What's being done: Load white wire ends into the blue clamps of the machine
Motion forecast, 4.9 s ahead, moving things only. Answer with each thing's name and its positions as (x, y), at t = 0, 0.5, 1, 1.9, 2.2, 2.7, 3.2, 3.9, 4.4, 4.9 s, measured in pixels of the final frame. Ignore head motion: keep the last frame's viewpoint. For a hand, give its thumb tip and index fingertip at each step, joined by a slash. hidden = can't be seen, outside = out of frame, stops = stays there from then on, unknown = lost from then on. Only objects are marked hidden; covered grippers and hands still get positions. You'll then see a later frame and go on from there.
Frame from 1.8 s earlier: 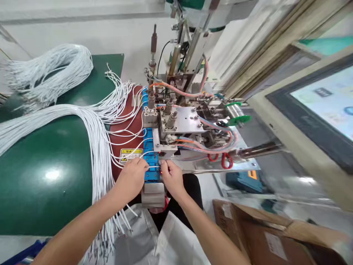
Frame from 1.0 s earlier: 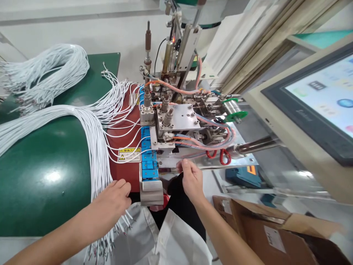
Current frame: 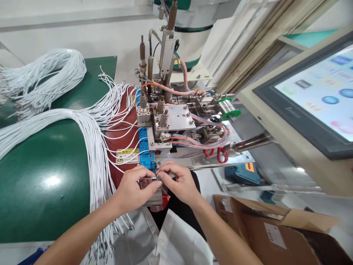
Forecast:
white wire: (150, 179) (150, 175) (148, 172) (146, 170) (149, 174) (147, 171) (149, 171) (148, 166) stops
left hand: (158, 181)/(156, 182) (154, 177)/(158, 183) (150, 172)/(153, 175) (149, 171)/(151, 172) (150, 176)/(154, 179) (148, 171)/(150, 172) (149, 172)/(153, 173) (141, 166)/(146, 167) stops
right hand: (159, 172)/(158, 177) (159, 173)/(157, 178) (155, 170)/(155, 174) (155, 169)/(153, 172) (158, 173)/(156, 177) (154, 169)/(154, 176) (157, 170)/(155, 173) (161, 165)/(159, 169) (158, 159)/(161, 170) (159, 160)/(161, 170)

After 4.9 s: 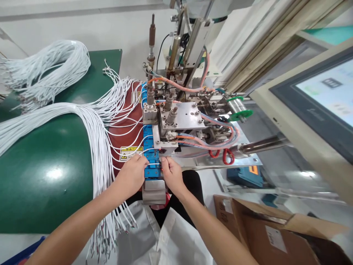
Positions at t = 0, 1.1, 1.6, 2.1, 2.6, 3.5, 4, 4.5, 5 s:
white wire: (152, 164) (147, 150) stops
left hand: (144, 164)/(148, 166) (150, 172)/(152, 173) (158, 174)/(161, 170) (156, 171)/(160, 163) (156, 169)/(159, 169) (156, 169)/(158, 173) (156, 170)/(160, 171) (155, 170)/(160, 166) (155, 169)/(158, 167)
right hand: (163, 158)/(166, 170) (174, 173)/(165, 174) (166, 170)/(162, 171) (164, 169)/(163, 169) stops

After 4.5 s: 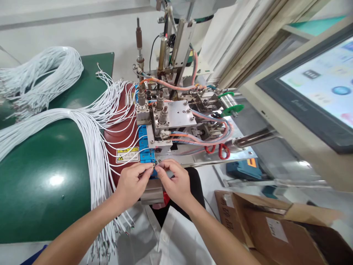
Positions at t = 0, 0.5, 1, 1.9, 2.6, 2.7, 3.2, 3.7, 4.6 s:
left hand: (150, 169)/(155, 166) (151, 168)/(154, 167) (149, 169)/(154, 169) (150, 167)/(153, 164) (152, 168)/(154, 162) (152, 168)/(154, 163) (143, 166)/(148, 166) (141, 163)/(146, 166) (141, 163)/(146, 166)

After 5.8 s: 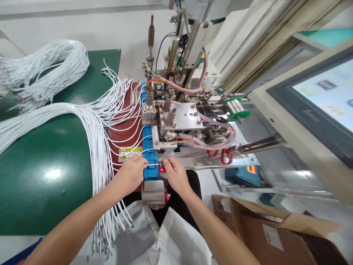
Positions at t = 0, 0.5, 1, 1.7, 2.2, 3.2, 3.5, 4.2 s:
white wire: (152, 164) (152, 164) (146, 150) stops
white wire: hidden hidden hidden (158, 179) (160, 171) (156, 171) stops
left hand: (145, 163)/(149, 166) (144, 164)/(147, 166) (140, 163)/(145, 157) (152, 178)/(155, 178) (161, 172)/(164, 172) (156, 172)/(160, 177) (155, 171)/(159, 171) (156, 171)/(159, 176)
right hand: (164, 159)/(164, 168) (162, 158)/(165, 170) (178, 155)/(173, 165) (177, 170)/(166, 174) (173, 170)/(166, 169) (164, 169)/(164, 175) (164, 168)/(161, 172) (167, 169)/(163, 171)

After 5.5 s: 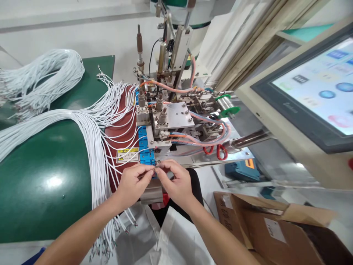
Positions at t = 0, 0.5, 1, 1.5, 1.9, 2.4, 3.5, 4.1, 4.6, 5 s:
white wire: (151, 170) (151, 169) (151, 168) (151, 166) (153, 166) (151, 164) (148, 164) (148, 164) (142, 151) (142, 151)
left hand: (152, 171)/(158, 171) (152, 171)/(155, 172) (152, 171)/(155, 170) (151, 170)/(150, 167) (152, 169)/(154, 167) (144, 166)/(149, 166) (142, 163)/(147, 165) (142, 164)/(147, 166) (138, 170)/(144, 167) (139, 201)/(136, 206)
right hand: (159, 169)/(158, 171) (157, 166)/(155, 169) (159, 168)/(158, 166) (157, 164)/(155, 167) (160, 166)/(157, 168) (161, 163)/(160, 167) (160, 162)/(161, 167) (159, 156)/(162, 167) (175, 153)/(170, 163) (177, 157)/(173, 169)

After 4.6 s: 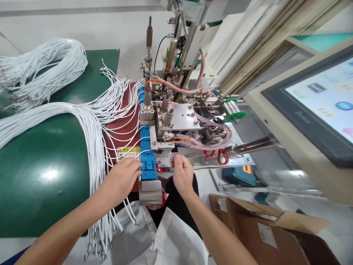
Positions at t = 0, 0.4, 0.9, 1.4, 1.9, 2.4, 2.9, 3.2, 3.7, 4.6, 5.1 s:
white wire: hidden (140, 209) (158, 174) (158, 170) (158, 170) (155, 169) (153, 171) (150, 168) (152, 170) (152, 166) (150, 164)
left hand: (139, 171)/(144, 168) (138, 202)/(134, 208) (155, 177)/(161, 172) (158, 173)/(160, 168) (158, 172)/(163, 170) (155, 170)/(159, 170) (154, 173)/(158, 173) (153, 170)/(156, 171) (153, 173)/(154, 174) (148, 169)/(155, 164) (142, 165)/(148, 165)
right hand: (178, 155)/(172, 165) (180, 160)/(175, 171) (169, 173)/(163, 174) (165, 169)/(162, 172) (167, 173)/(164, 170) (167, 167)/(164, 167) (162, 169)/(161, 174) (158, 167)/(158, 172) (161, 169)/(161, 178) (163, 163)/(162, 168) (161, 163)/(160, 168)

